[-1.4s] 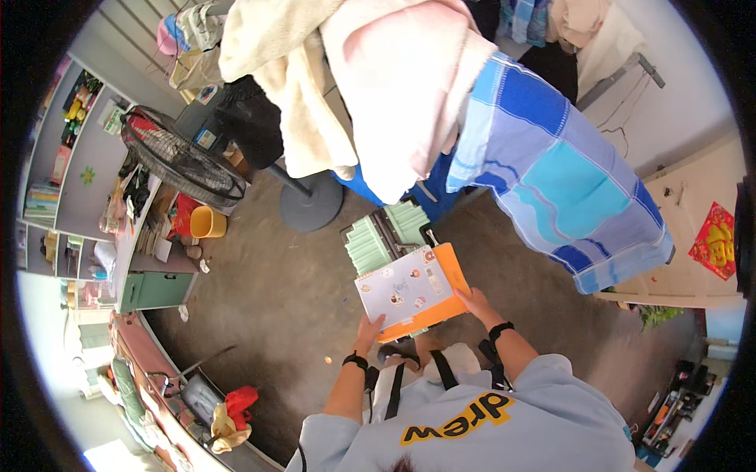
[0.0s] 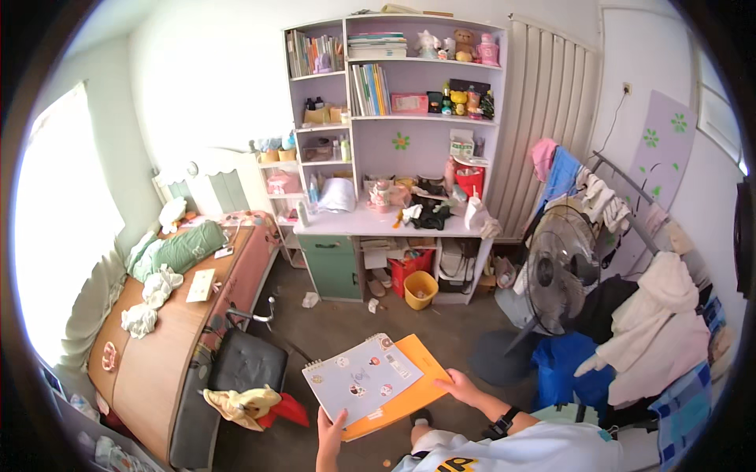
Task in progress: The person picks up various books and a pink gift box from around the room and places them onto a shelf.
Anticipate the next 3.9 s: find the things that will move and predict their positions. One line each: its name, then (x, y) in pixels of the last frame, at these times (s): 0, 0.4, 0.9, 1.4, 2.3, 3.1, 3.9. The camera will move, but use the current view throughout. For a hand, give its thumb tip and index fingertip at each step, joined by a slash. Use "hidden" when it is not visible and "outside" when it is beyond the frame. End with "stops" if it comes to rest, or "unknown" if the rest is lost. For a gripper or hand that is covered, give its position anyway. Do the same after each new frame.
lavender notebook and orange books: (374, 383) (379, 268) (399, 206) (386, 163) (384, 55) (383, 27) (380, 27)
left hand: (345, 412)/(336, 402) (345, 291)/(337, 282) (365, 217)/(357, 203) (355, 170)/(351, 161) (354, 53)/(354, 48) (361, 26)/(353, 19) (369, 38)/(362, 24)
right hand: (435, 384)/(436, 380) (437, 284)/(436, 281) (443, 216)/(443, 215) (417, 170)/(421, 171) (411, 65)/(413, 59) (400, 23)/(407, 28) (395, 34)/(405, 20)

